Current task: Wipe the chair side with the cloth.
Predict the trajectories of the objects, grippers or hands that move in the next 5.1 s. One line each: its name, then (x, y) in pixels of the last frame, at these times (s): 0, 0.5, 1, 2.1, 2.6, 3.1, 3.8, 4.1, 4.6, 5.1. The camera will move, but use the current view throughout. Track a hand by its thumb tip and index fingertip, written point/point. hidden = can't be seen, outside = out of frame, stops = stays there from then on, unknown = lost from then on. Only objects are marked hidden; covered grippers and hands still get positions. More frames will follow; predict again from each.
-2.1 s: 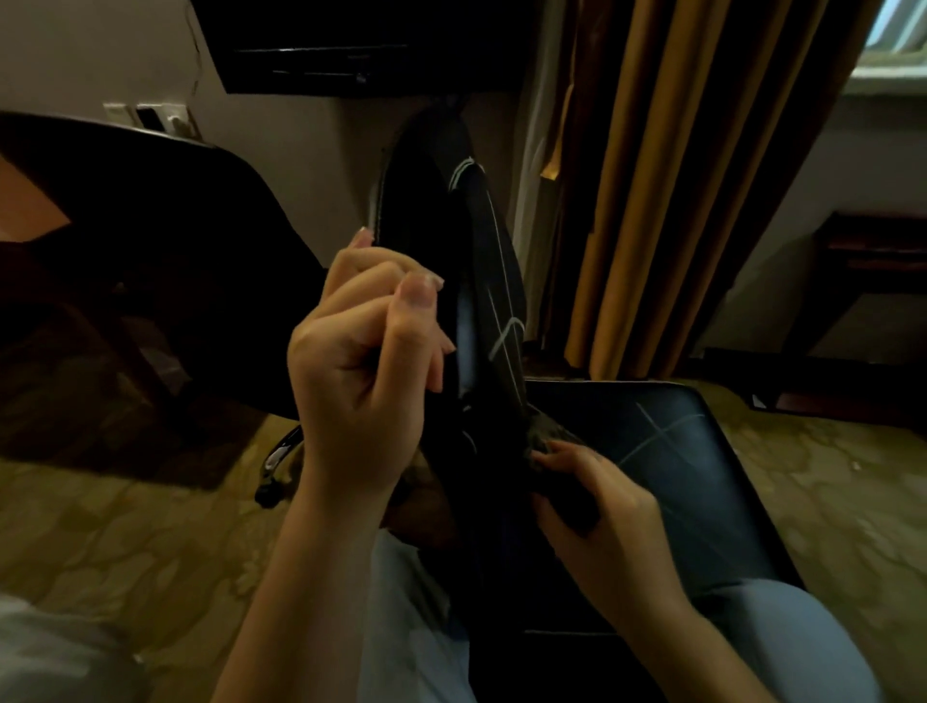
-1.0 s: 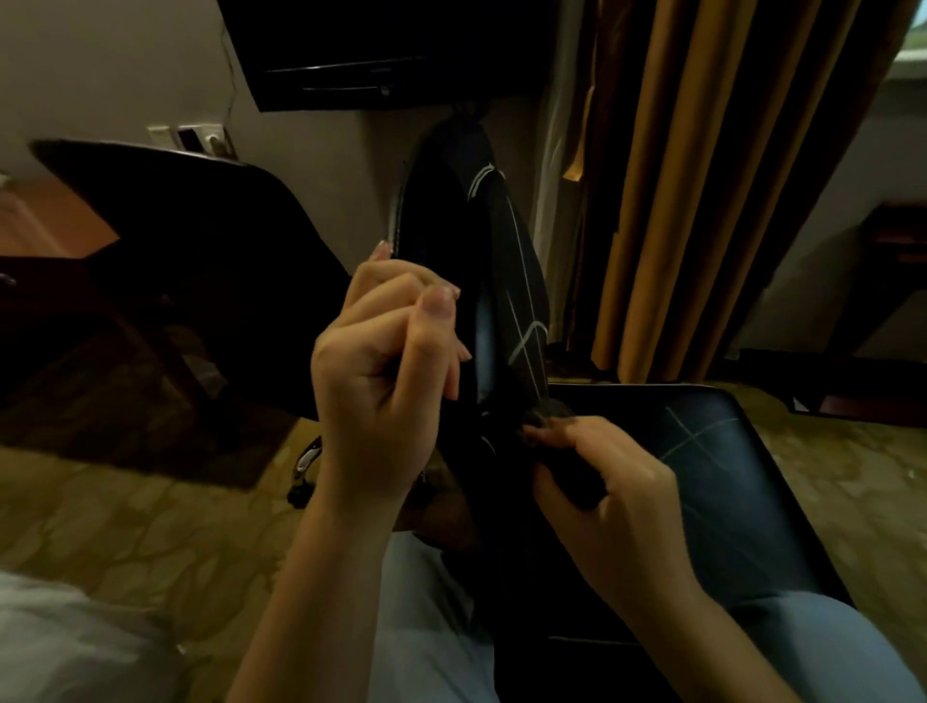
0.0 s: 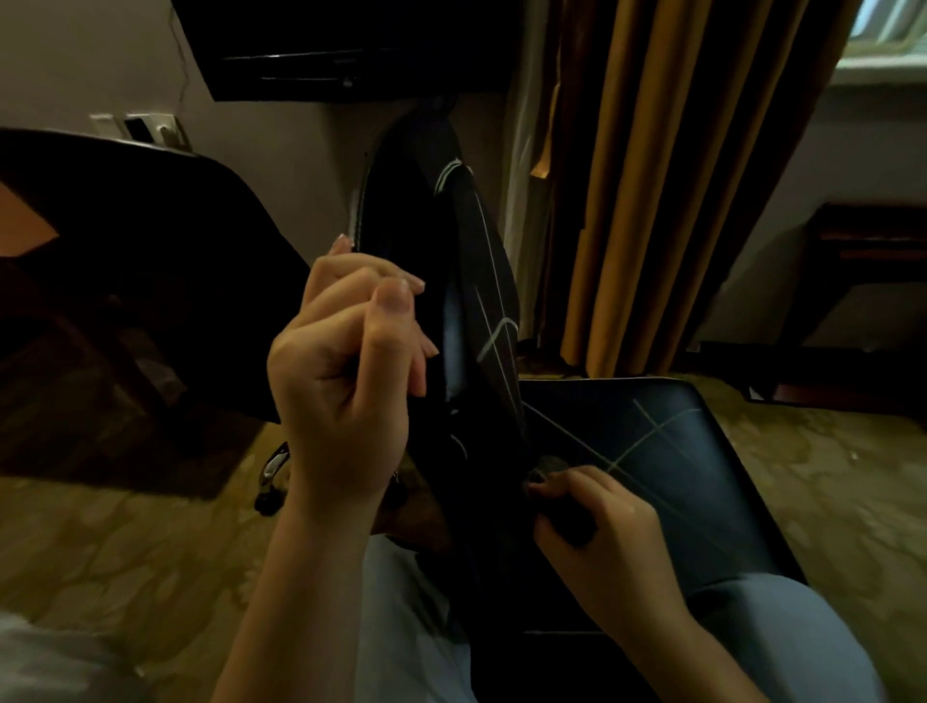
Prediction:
small dark cloth: (566, 515) (547, 490) (540, 459) (572, 518) (563, 521) (535, 459) (537, 463) (570, 516) (550, 492) (542, 463)
right hand: (534, 520)/(528, 492) (515, 491)/(512, 465) (500, 460)/(494, 430) (541, 521)/(535, 494) (535, 522)/(531, 498) (500, 458)/(494, 429) (498, 459)/(491, 430) (537, 521)/(534, 495) (510, 490)/(510, 466) (498, 460)/(495, 430)

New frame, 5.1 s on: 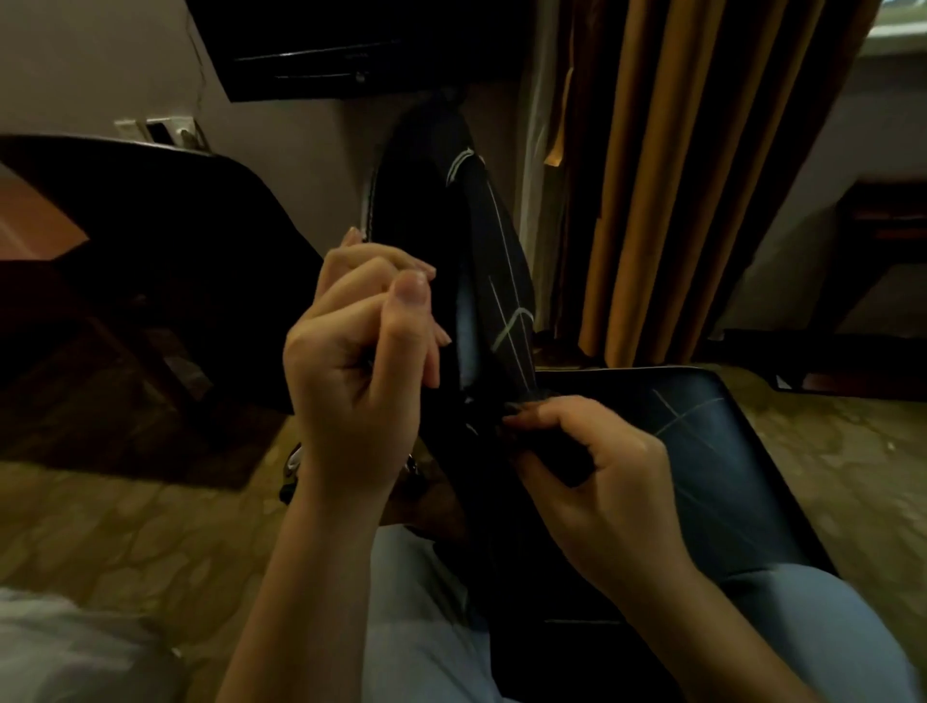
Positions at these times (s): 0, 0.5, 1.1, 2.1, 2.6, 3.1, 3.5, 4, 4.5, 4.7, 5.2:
small dark cloth: (556, 449) (572, 482) (585, 499) (555, 451) (551, 453) (577, 505) (549, 453) (596, 519) (591, 513) (599, 532) (594, 554)
left hand: (383, 280)/(432, 367) (378, 282)/(435, 361) (382, 277)/(434, 362) (378, 276)/(436, 357) (380, 277)/(437, 358) (378, 279)/(435, 358) (382, 277)/(436, 360) (429, 291)/(441, 366) (478, 527)/(458, 565) (466, 561)/(453, 596) (443, 608)/(429, 566)
right hand: (512, 447)/(508, 417) (536, 481)/(531, 454) (553, 501)/(546, 476) (511, 442)/(506, 407) (517, 438)/(505, 413) (549, 501)/(540, 472) (520, 446)/(509, 416) (570, 528)/(561, 499) (558, 515)/(555, 490) (568, 536)/(565, 511) (569, 556)/(564, 527)

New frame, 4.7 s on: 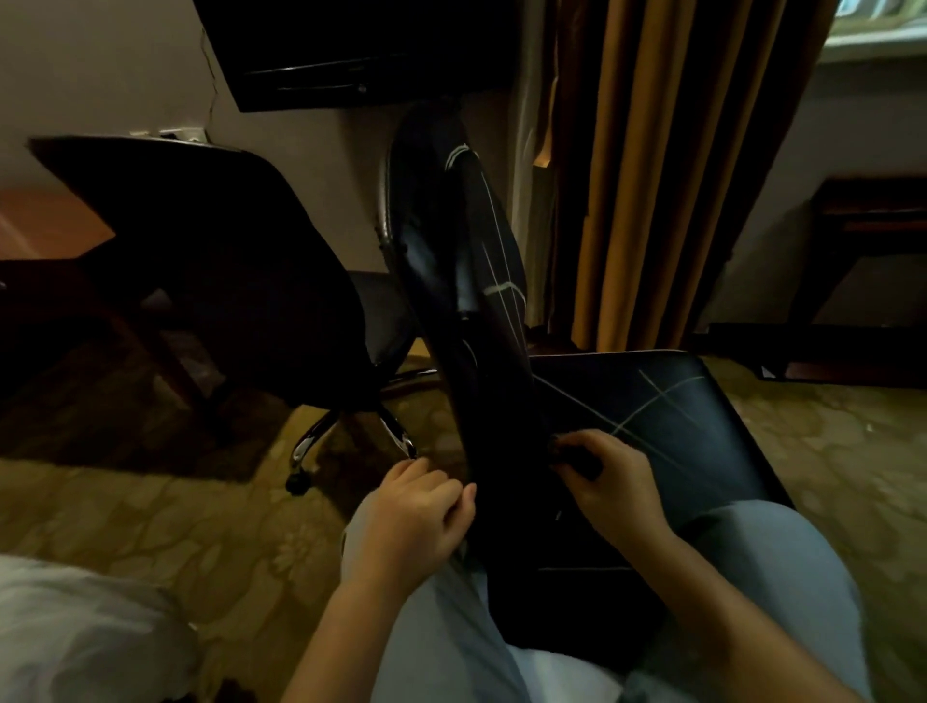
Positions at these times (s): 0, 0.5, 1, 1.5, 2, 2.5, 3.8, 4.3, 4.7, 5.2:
small dark cloth: (578, 459) (575, 482) (567, 469) (573, 449) (581, 484) (582, 490) (571, 445) (573, 447) (580, 499) (575, 501)
left hand: (464, 481)/(453, 513) (445, 543)/(431, 510) (441, 509)/(434, 492) (439, 506)/(433, 510) (439, 505)/(429, 498) (429, 510)/(420, 505) stops
right hand: (552, 467)/(548, 441) (554, 486)/(549, 460) (542, 467)/(541, 444) (550, 446)/(551, 422) (559, 480)/(556, 460) (560, 488)/(558, 472) (544, 441)/(544, 421) (545, 442)/(545, 424) (558, 494)/(558, 483) (555, 502)/(555, 493)

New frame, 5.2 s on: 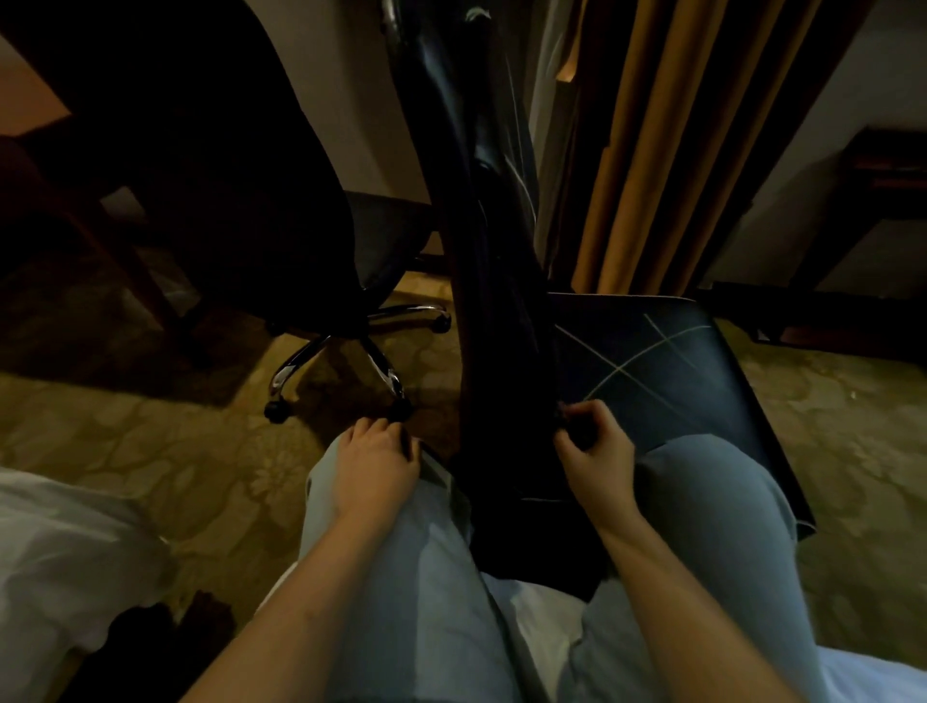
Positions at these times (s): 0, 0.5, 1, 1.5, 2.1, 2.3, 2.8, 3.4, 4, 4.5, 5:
small dark cloth: (578, 429) (586, 427) (580, 434) (561, 445) (565, 444) (564, 445) (557, 448) (570, 440) (570, 441) (584, 431) (567, 442)
right hand: (555, 429)/(557, 418) (563, 423)/(568, 404) (558, 432)/(563, 414) (542, 453)/(544, 436) (546, 447)/(549, 430) (546, 449)/(546, 433) (539, 456)/(541, 440) (549, 441)/(551, 429) (553, 441)/(553, 426) (567, 427)/(571, 413) (553, 443)/(553, 429)

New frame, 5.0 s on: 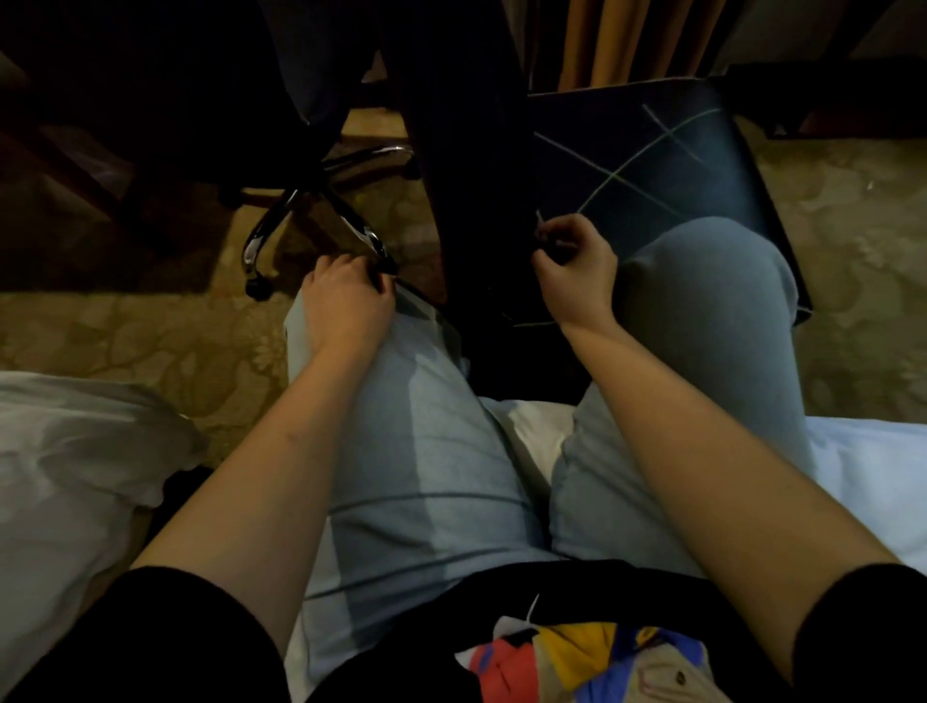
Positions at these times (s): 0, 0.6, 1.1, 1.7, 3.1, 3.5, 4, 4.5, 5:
small dark cloth: (555, 248) (545, 258) (565, 238) (540, 262) (542, 262) (544, 262) (520, 281) (545, 264) (563, 247)
right hand: (539, 251)/(537, 235) (531, 266)/(530, 249) (549, 245)/(549, 221) (523, 272)/(524, 256) (523, 267)/(528, 243) (521, 271)/(530, 248) (499, 291)/(504, 271) (520, 270)/(528, 250) (536, 254)/(548, 232)

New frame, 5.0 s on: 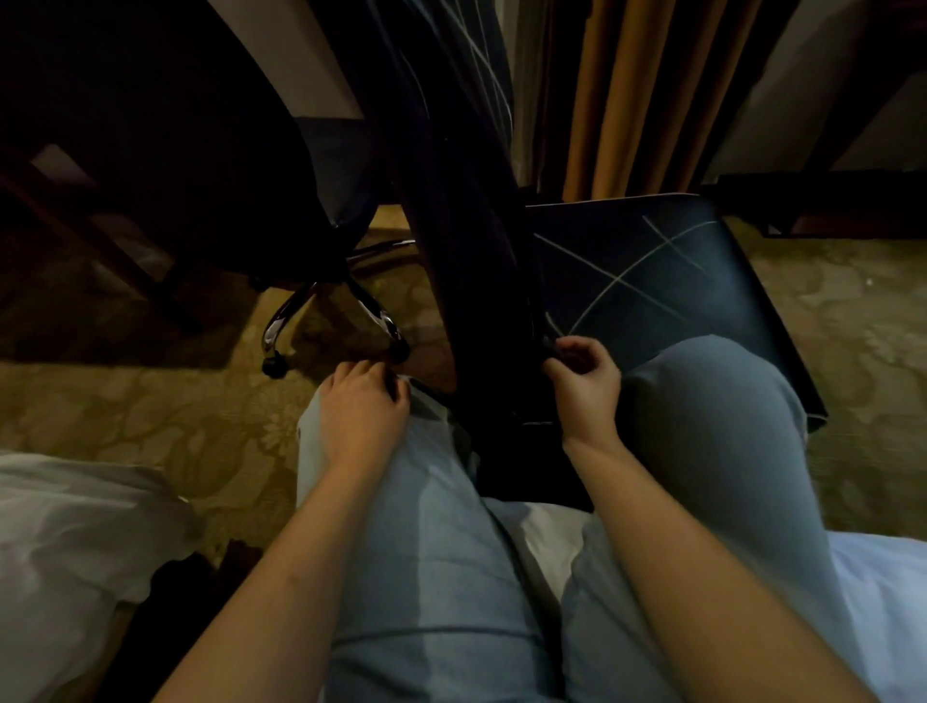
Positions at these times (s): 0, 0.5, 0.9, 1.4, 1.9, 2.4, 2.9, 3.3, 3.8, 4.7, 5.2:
small dark cloth: (571, 358) (532, 383) (553, 374) (529, 389) (519, 397) (516, 405) (521, 390) (516, 398) (518, 401) (523, 395) (516, 405)
right hand: (545, 363)/(555, 344) (512, 394)/(520, 373) (528, 376)/(537, 359) (510, 399)/(519, 378) (505, 409)/(506, 392) (506, 418)/(504, 403) (507, 402)/(508, 386) (506, 410)/(504, 394) (510, 411)/(509, 399) (508, 403)/(504, 389) (506, 412)/(504, 401)

